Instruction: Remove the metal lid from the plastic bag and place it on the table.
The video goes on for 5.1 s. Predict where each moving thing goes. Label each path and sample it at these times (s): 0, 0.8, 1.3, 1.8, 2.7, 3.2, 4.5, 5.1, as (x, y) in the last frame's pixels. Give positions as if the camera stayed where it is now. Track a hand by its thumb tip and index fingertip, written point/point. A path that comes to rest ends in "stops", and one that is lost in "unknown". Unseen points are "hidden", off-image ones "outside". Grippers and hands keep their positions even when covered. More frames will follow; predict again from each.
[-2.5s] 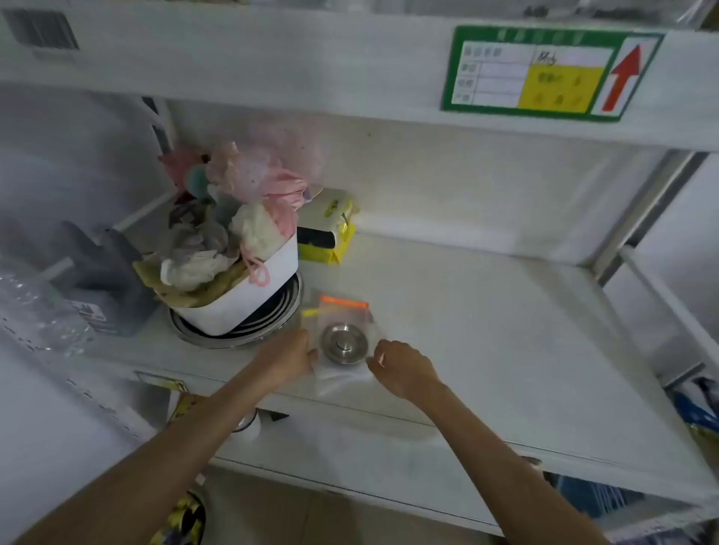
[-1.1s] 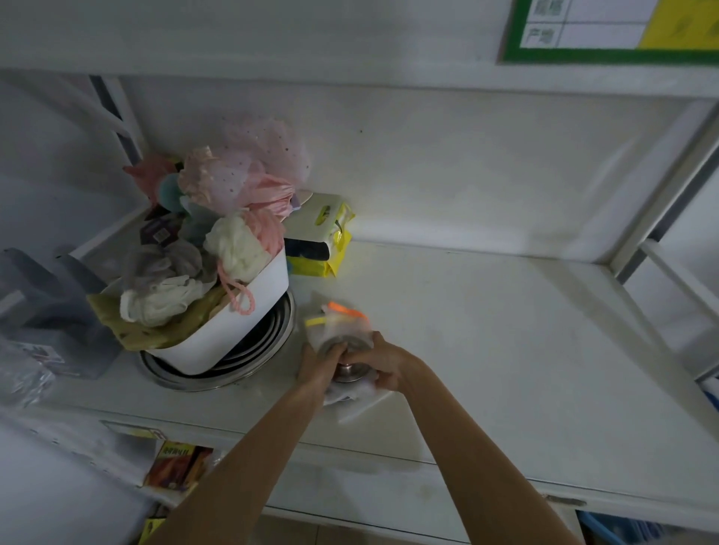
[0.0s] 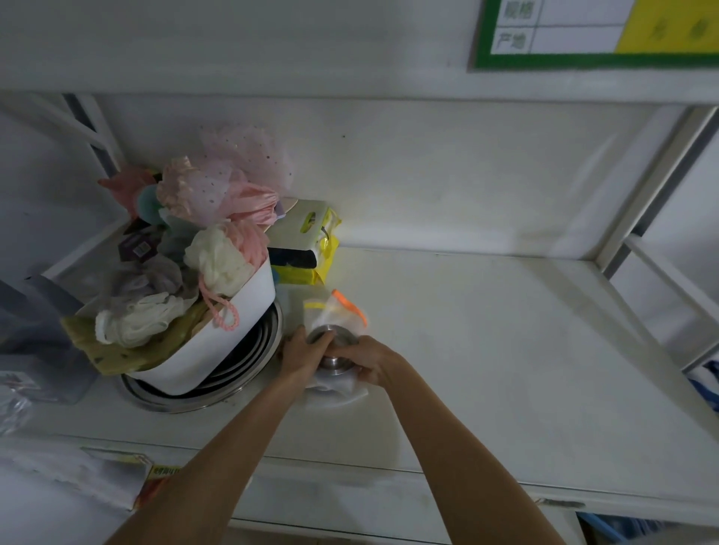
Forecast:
small round metal lid: (333, 346) (366, 393) (402, 414) (394, 397) (404, 343) (395, 318) (407, 319) (407, 319)
medium round metal lid: hidden hidden hidden hidden (365, 467) (365, 437) (373, 442) (381, 453)
translucent bag with orange top: (342, 318) (373, 351) (385, 385) (375, 392) (373, 390) (370, 369) stops
left hand: (333, 329)/(317, 335) (364, 382)/(367, 371) (398, 447)/(384, 417) (392, 431)/(369, 410) (380, 425)/(364, 408) (379, 400)/(365, 382) (352, 377)/(393, 395) (381, 405)/(385, 399)
right hand: (313, 349)/(330, 353) (350, 393)/(375, 372) (388, 408)/(410, 408) (386, 392)/(415, 387) (412, 344)/(407, 342) (407, 328)/(398, 314) (385, 454)/(401, 443) (387, 397)/(393, 389)

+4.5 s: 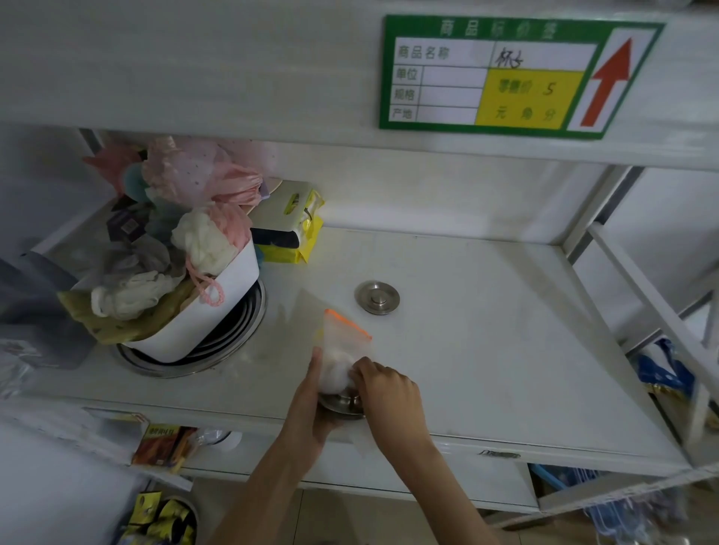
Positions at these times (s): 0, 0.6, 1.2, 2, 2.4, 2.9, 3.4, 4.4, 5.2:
medium round metal lid: (342, 402) (347, 411) (334, 409) (375, 335) stops
translucent bag with orange top: (340, 345) (337, 342) (328, 357) (300, 358) (304, 357) (314, 356) (327, 358) (288, 370) (317, 375)
left hand: (324, 348)/(360, 363) (348, 372)/(354, 367) (331, 371)/(345, 379) (303, 375)/(302, 366) (306, 373)/(310, 363) (316, 380)/(321, 366) (321, 382)/(332, 369) (285, 383)/(301, 375) (304, 396)/(318, 384)
right hand: (352, 413)/(364, 403) (354, 365)/(359, 358) (343, 424)/(334, 418) (384, 346)/(375, 339) (385, 353)/(371, 346) (385, 358)/(371, 343) (369, 381)/(355, 354) (370, 455)/(368, 424) (390, 413)/(371, 396)

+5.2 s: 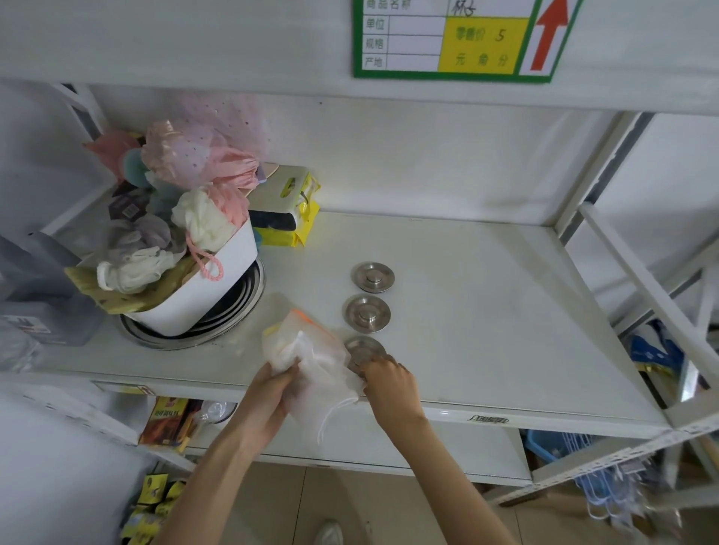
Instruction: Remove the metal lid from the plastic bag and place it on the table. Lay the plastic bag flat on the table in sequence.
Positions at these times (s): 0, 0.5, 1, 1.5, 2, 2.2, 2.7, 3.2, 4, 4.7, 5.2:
translucent bag with orange top: (313, 346) (375, 360) (432, 336) (415, 304) (412, 293) (422, 289) stops
translucent bag with yellow top: hidden hidden (414, 400) (416, 378) (421, 365) (424, 366) (468, 355) (473, 325) (480, 297) (487, 295) (487, 295)
translucent bag with yellow top: hidden hidden hidden hidden hidden hidden (480, 420) (489, 419) (476, 401) (484, 392) (448, 349)
left hand: (301, 364)/(315, 353) (360, 382)/(373, 373) (403, 382)/(416, 375) (405, 362)/(413, 352) (411, 347)/(420, 342) (414, 347)/(424, 340) (456, 387)/(460, 366) (460, 401)/(458, 386) (439, 384)/(444, 361) (449, 362)/(455, 347) (406, 393)/(406, 386)
right hand: (384, 381)/(366, 366) (370, 329)/(375, 328) (451, 301)/(444, 301) (422, 275)/(420, 276) (422, 288)/(419, 272) (430, 291)/(419, 289) (479, 328)/(476, 326) (496, 299)/(481, 292) (479, 282)/(482, 268) (446, 351)/(448, 336) (465, 341)/(454, 324)

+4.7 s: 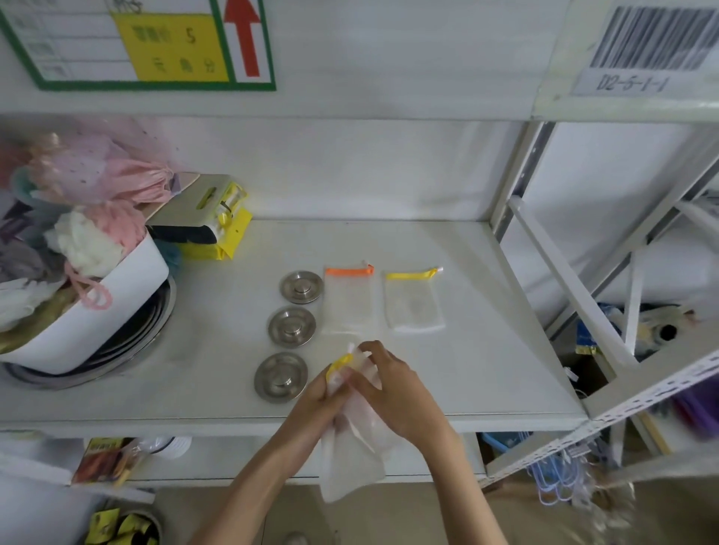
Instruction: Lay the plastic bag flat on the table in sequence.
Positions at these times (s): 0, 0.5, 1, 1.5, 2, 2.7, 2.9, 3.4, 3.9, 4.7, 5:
translucent bag with yellow top: (359, 416) (347, 367) (340, 371) (345, 365) stops
translucent bag with pink top: hidden (288, 466) (279, 456) (325, 440) (411, 381) (419, 364) stops
left hand: (354, 377)/(364, 359) (310, 414)/(314, 406) (299, 403)/(305, 397) (343, 392)/(339, 375) (381, 388)/(380, 363) (362, 383)/(363, 351) (365, 384)/(363, 351) (367, 375)/(364, 344) (362, 320)/(356, 303) (361, 322)/(360, 301) (362, 373)/(361, 342)
right hand: (348, 367)/(355, 349) (381, 351)/(368, 334) (358, 358)/(370, 352) (338, 379)/(338, 374) (439, 340)/(422, 339) (397, 377)/(403, 351) (399, 377)/(403, 350) (397, 373)/(400, 347) (405, 316)/(404, 301) (401, 311)/(402, 296) (398, 368)/(401, 345)

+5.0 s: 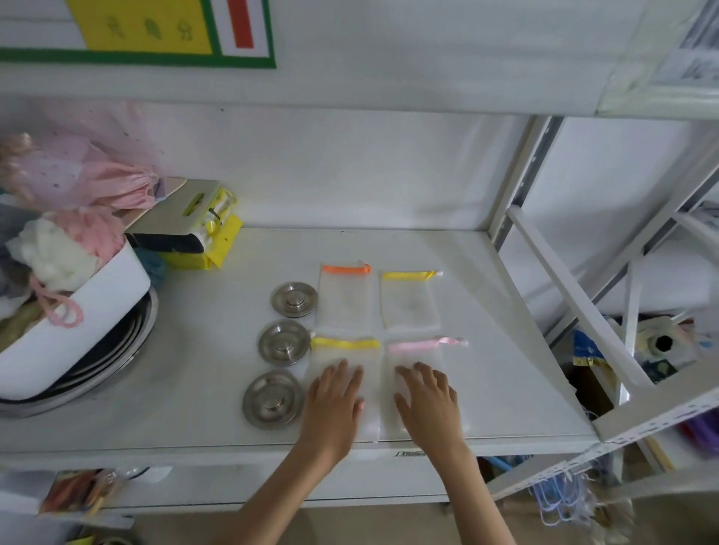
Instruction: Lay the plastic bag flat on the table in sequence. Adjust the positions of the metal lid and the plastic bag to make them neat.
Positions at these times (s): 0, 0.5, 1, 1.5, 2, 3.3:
small round metal lid: (294, 299) (294, 299) (295, 296) (280, 288) stops
medium round metal lid: (283, 342) (283, 342) (283, 342) (283, 342) (269, 329) (266, 330)
large round metal lid: (273, 399) (273, 399) (273, 399) (273, 399) (273, 399) (250, 389)
left hand: (360, 393)/(359, 359) (352, 376)/(345, 359) (292, 310)/(300, 297) (285, 306)/(286, 284) (280, 348)/(284, 325) (255, 406)/(269, 373)
right hand: (398, 388)/(401, 362) (398, 375)/(404, 351) (329, 400)/(332, 378) (330, 405)/(332, 380) (330, 405)/(331, 377) (327, 413)/(329, 384)

